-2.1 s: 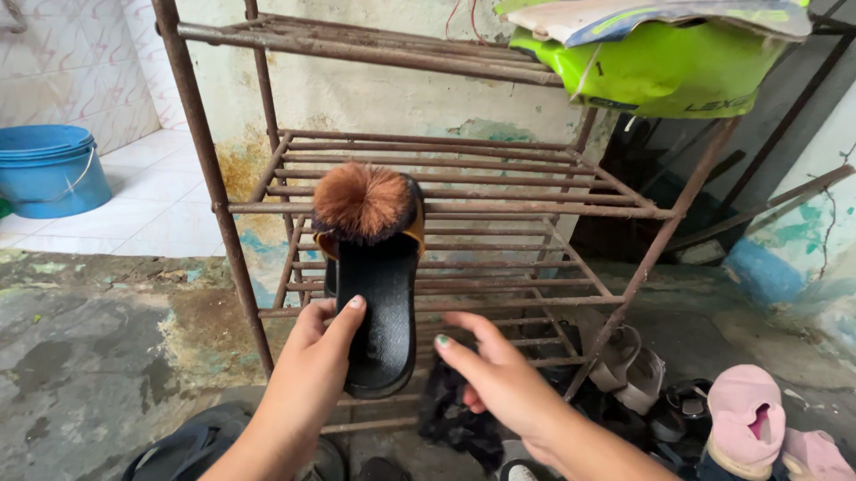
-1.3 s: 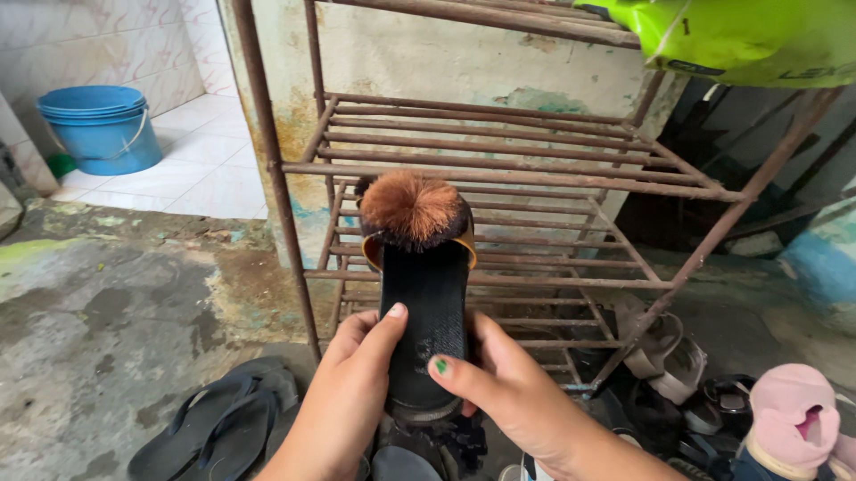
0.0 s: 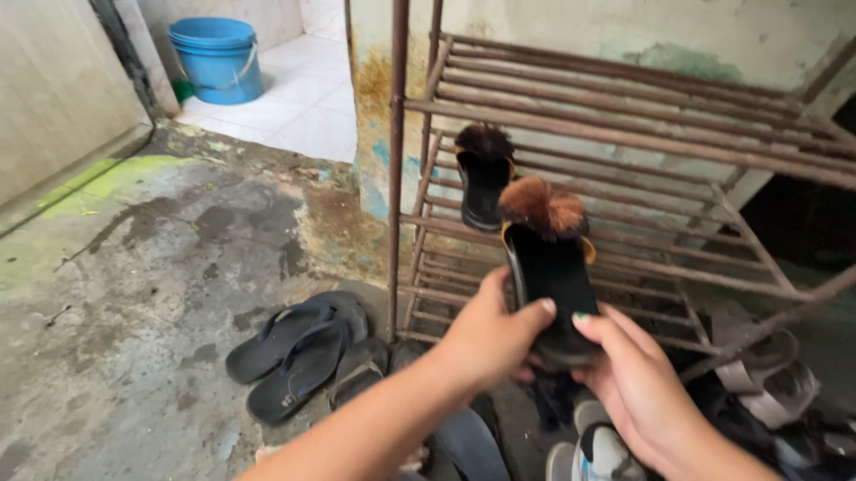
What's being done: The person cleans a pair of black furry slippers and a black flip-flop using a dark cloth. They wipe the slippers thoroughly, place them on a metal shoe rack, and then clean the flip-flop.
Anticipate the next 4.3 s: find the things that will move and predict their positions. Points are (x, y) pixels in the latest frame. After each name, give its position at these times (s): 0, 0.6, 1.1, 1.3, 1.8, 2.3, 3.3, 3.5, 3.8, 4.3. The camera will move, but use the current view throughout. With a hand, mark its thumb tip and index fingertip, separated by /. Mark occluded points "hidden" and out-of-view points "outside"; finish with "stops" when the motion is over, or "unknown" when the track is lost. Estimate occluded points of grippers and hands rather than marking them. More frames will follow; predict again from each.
black slipper with brown pom-pom: (550, 271) (549, 240) (556, 226) (555, 216) (564, 205) (562, 200) (570, 194) (567, 192) (565, 189) (562, 183)
dark patterned cloth: (551, 394) (548, 339) (579, 345) (575, 341) (588, 329) (601, 323) (625, 312) stops
left hand: (550, 307)/(521, 279) (551, 283)/(533, 244) (548, 301)/(527, 233) (544, 283)/(512, 225) (543, 268)/(531, 212) (542, 252)/(529, 211) (545, 247)/(534, 208) (542, 246)/(532, 209) (536, 240)/(529, 205) (532, 234)/(525, 199)
right hand: (588, 319)/(570, 310) (567, 275)/(566, 266) (553, 292)/(568, 255) (552, 274)/(570, 238) (561, 265)/(585, 223) (559, 257)/(581, 224) (563, 247)/(578, 230) (562, 245)/(576, 229) (562, 246)/(578, 225) (568, 259)/(572, 220)

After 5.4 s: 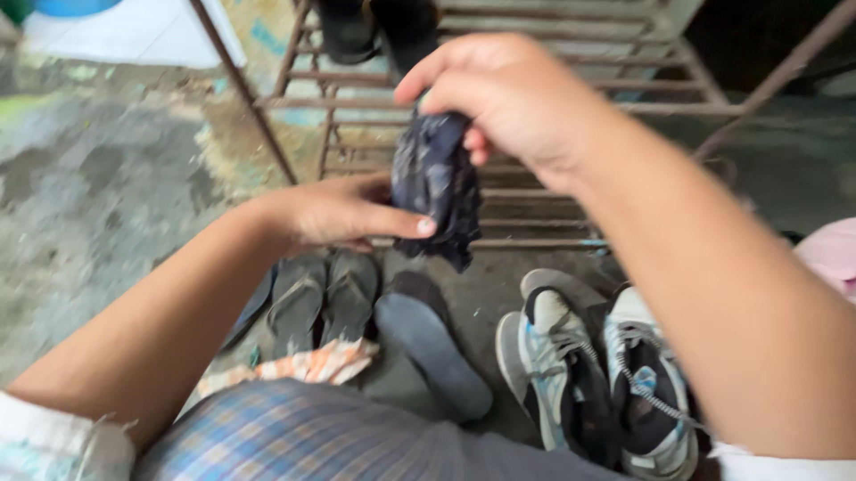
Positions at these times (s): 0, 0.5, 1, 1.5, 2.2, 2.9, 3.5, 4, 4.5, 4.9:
dark patterned cloth: (437, 187) (338, 234) (316, 247) (307, 260) (313, 297) (341, 302) (307, 209) outside outside outside
black flip-flop with white lettering: (349, 299) (349, 299) (349, 299) (349, 299) (349, 299) (347, 294) (313, 247) outside outside outside
orange and white striped cloth: (294, 367) (294, 367) (294, 367) (226, 402) (111, 452) (111, 452) (111, 452) hidden hidden hidden
left hand: (425, 233)/(427, 195) (310, 227)/(321, 209) (270, 238)/(296, 225) (279, 411)/(270, 391) (290, 312)/(296, 281) (346, 322)/(342, 291) (317, 224)/(289, 199) outside outside outside
right hand: (430, 98)/(407, 96) (355, 210)/(383, 209) (334, 237)/(332, 218) (323, 249)/(326, 233) (328, 320)/(340, 313) (323, 362)/(353, 349) (289, 306)/(304, 282) (473, 147)/(554, 60) (668, 2)/outside outside

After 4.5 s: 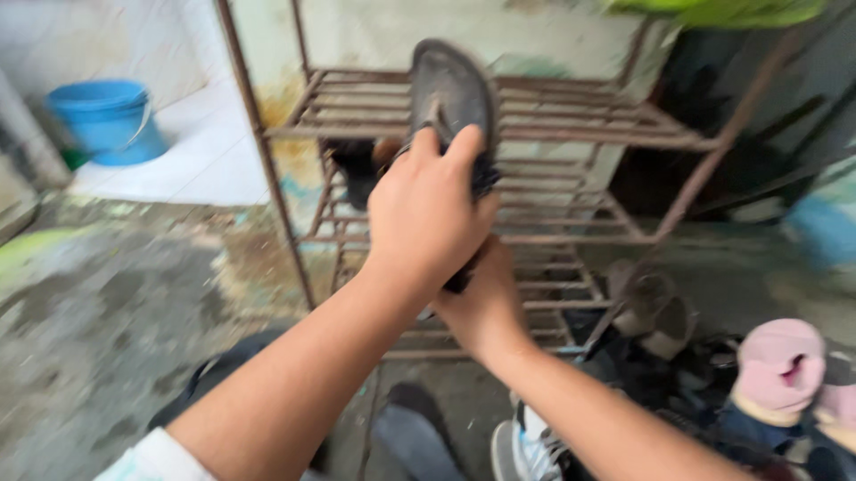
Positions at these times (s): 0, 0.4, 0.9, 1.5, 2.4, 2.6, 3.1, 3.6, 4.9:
dark patterned cloth: (481, 180) (418, 199) (411, 174) (408, 205) (493, 205) (481, 213) (391, 307) (476, 236) (423, 323)
black flip-flop with white lettering: (452, 134) (425, 220) (414, 230) (420, 238) (467, 225) (456, 231) (490, 206) (464, 215) (511, 171)
left hand: (488, 197)/(474, 149) (439, 214)/(420, 177) (444, 193)/(403, 160) (413, 223)/(376, 188) (455, 210)/(466, 174) (434, 227)/(460, 194) (374, 275)/(403, 269) (429, 235)/(477, 207) (388, 296)/(407, 303)
right hand: (412, 281)/(438, 255) (495, 187)/(434, 206) (468, 177)/(394, 185) (460, 195)/(393, 203) (514, 190)/(446, 185) (517, 195)/(443, 188) (559, 177)/(471, 176) (526, 185)/(446, 179) (601, 145)/(482, 139)

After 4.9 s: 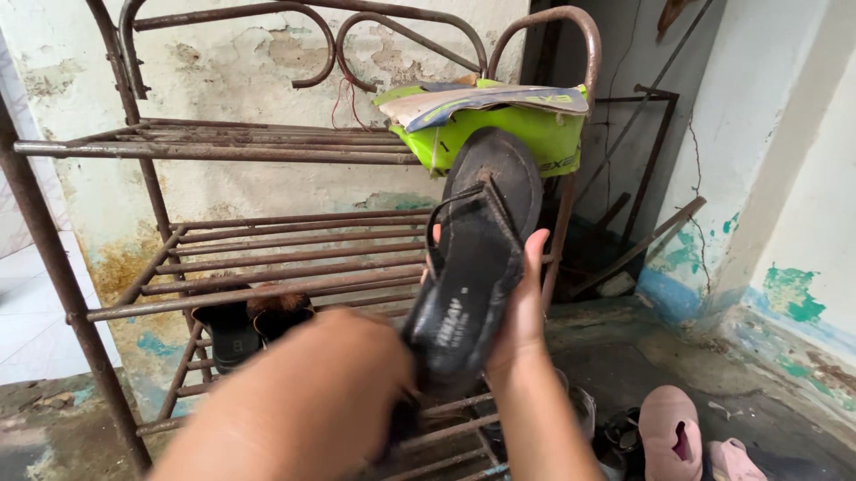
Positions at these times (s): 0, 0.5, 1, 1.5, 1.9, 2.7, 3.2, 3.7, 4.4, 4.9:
dark patterned cloth: (399, 421) (470, 412) (485, 307) (472, 462) (498, 301) (433, 282) (452, 306) (415, 303) (360, 227) (307, 191)
black flip-flop with white lettering: (475, 261) (469, 259) (458, 263) (506, 270) (466, 254) (431, 253) (444, 273) (403, 296) (379, 272) (336, 241)
left hand: (361, 396)/(381, 399) (448, 385)/(478, 384) (438, 323)/(480, 284) (462, 411)/(485, 410) (472, 346)/(503, 295) (406, 313)/(414, 278) (433, 322)/(440, 305) (380, 295)/(386, 273) (341, 263)/(321, 184) (291, 224)/(262, 154)
right hand: (554, 229)/(446, 227) (543, 230)/(436, 231) (528, 232)/(448, 229) (578, 230)/(467, 233) (532, 235)/(436, 239) (490, 234)/(405, 236) (505, 256)/(431, 263) (457, 254)/(379, 254) (440, 224)/(354, 223) (363, 259)/(387, 185)

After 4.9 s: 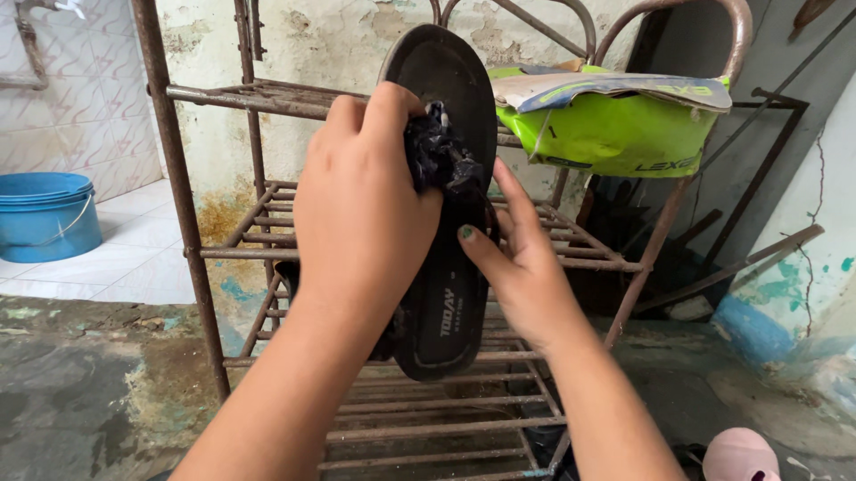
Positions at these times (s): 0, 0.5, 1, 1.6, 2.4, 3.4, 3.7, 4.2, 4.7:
dark patterned cloth: (439, 158) (519, 180) (528, 258) (511, 277) (446, 252) (414, 249) (482, 237) (499, 254) (449, 227)
black flip-flop with white lettering: (441, 214) (490, 172) (496, 206) (477, 226) (479, 281) (484, 276) (470, 301) (470, 295) (474, 287)
left hand: (414, 189)/(406, 115) (456, 199)/(485, 124) (491, 265)/(524, 211) (481, 267)/(502, 236) (418, 246)/(453, 207) (423, 199)/(423, 169) (472, 251)/(484, 220) (501, 274)/(509, 232) (455, 231)/(449, 196)
right hand: (468, 234)/(498, 165) (531, 185)/(534, 146) (539, 217)/(545, 182) (517, 241)/(519, 207) (500, 268)/(501, 230) (504, 265)/(506, 225) (480, 277)/(493, 235) (494, 288)/(528, 219) (490, 282)/(524, 214)

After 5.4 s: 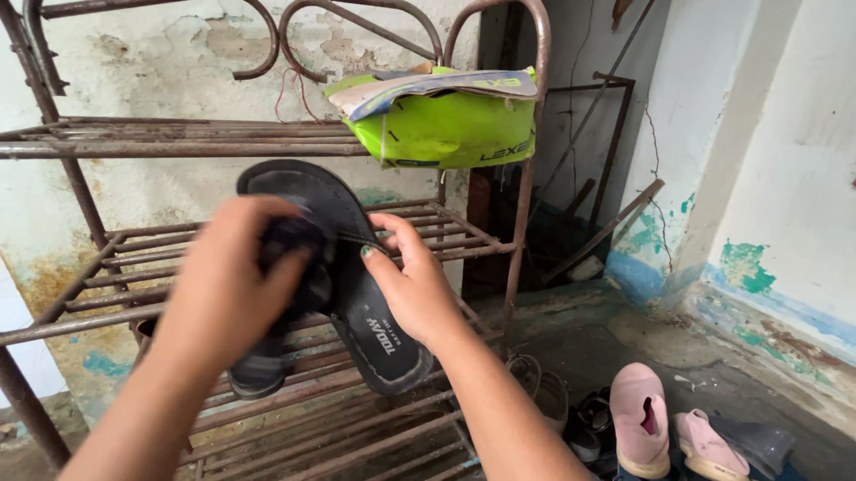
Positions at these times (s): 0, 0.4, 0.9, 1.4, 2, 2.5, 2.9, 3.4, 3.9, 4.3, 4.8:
dark patterned cloth: (292, 267) (177, 235) (285, 265) (232, 266) (225, 309) (228, 298) (242, 276) (235, 272) (132, 293) (266, 246) (226, 239)
black flip-flop with white lettering: (348, 274) (343, 264) (332, 282) (333, 284) (317, 304) (323, 297) (331, 281) (322, 292) (338, 286) (313, 307) (304, 312)
left hand: (288, 258)/(277, 213) (179, 217)/(150, 186) (269, 232)/(255, 197) (236, 233)/(202, 200) (239, 254)/(200, 227) (254, 258)/(208, 228) (293, 267)/(215, 237) (288, 263)/(193, 226) (172, 242)/(76, 218) (280, 266)/(260, 219) (228, 255)/(224, 218)
right hand: (366, 254)/(369, 217) (379, 246)/(378, 215) (355, 261)/(352, 233) (361, 260)/(357, 231) (341, 279)/(334, 246) (350, 273)/(345, 239) (361, 259)/(357, 232) (348, 271)/(344, 237) (365, 262)/(360, 228) (323, 281)/(328, 243) (330, 295)/(330, 258)

